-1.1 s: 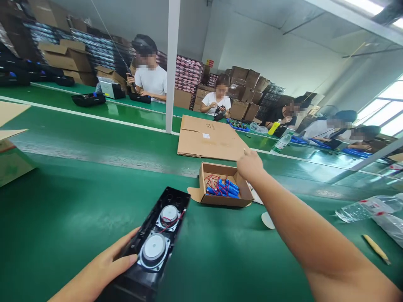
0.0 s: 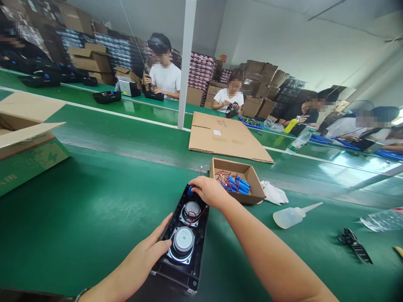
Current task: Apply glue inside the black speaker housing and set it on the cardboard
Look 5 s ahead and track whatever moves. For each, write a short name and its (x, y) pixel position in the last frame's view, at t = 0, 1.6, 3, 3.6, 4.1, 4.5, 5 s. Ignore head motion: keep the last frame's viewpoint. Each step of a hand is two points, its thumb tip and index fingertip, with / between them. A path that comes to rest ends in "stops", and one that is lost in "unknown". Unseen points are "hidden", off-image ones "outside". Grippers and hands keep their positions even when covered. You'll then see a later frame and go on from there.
black speaker housing: (185, 235) (192, 234) (194, 236) (193, 235) (193, 234) (191, 233) (188, 232)
translucent glue squeeze bottle: (290, 217) (290, 184) (198, 175) (196, 174) (196, 175) (195, 177) (201, 179)
blue battery with red wire: (191, 190) (199, 194) stops
left hand: (169, 236)/(173, 214) (176, 226)/(177, 211) (182, 228)/(182, 210) stops
right hand: (193, 189)/(189, 185) (273, 184)/(281, 170) (192, 178)/(196, 165) (192, 177)/(194, 165) (192, 178)/(194, 165) (194, 180)/(193, 168) (200, 180)/(199, 170)

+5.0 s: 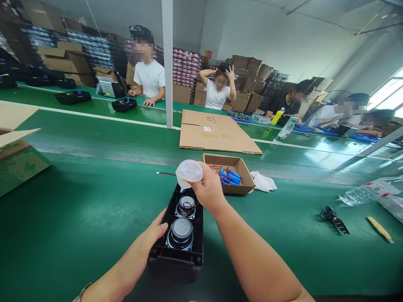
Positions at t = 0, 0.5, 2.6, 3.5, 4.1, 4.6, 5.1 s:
black speaker housing: (181, 226) (178, 224) (168, 192) (205, 132) (207, 124) stops
translucent glue squeeze bottle: (188, 174) (197, 172) (277, 198) (272, 202) stops
blue battery with red wire: (183, 190) (183, 190) (161, 162) (205, 121) stops
left hand: (168, 219)/(172, 205) (163, 220)/(170, 209) (164, 204)/(159, 189) (202, 132)/(197, 129) (205, 162)/(206, 160) unknown
right hand: (188, 176)/(187, 166) (195, 174)/(198, 165) (261, 199)/(259, 197) (276, 213)/(266, 200) (268, 179)/(256, 172) unknown

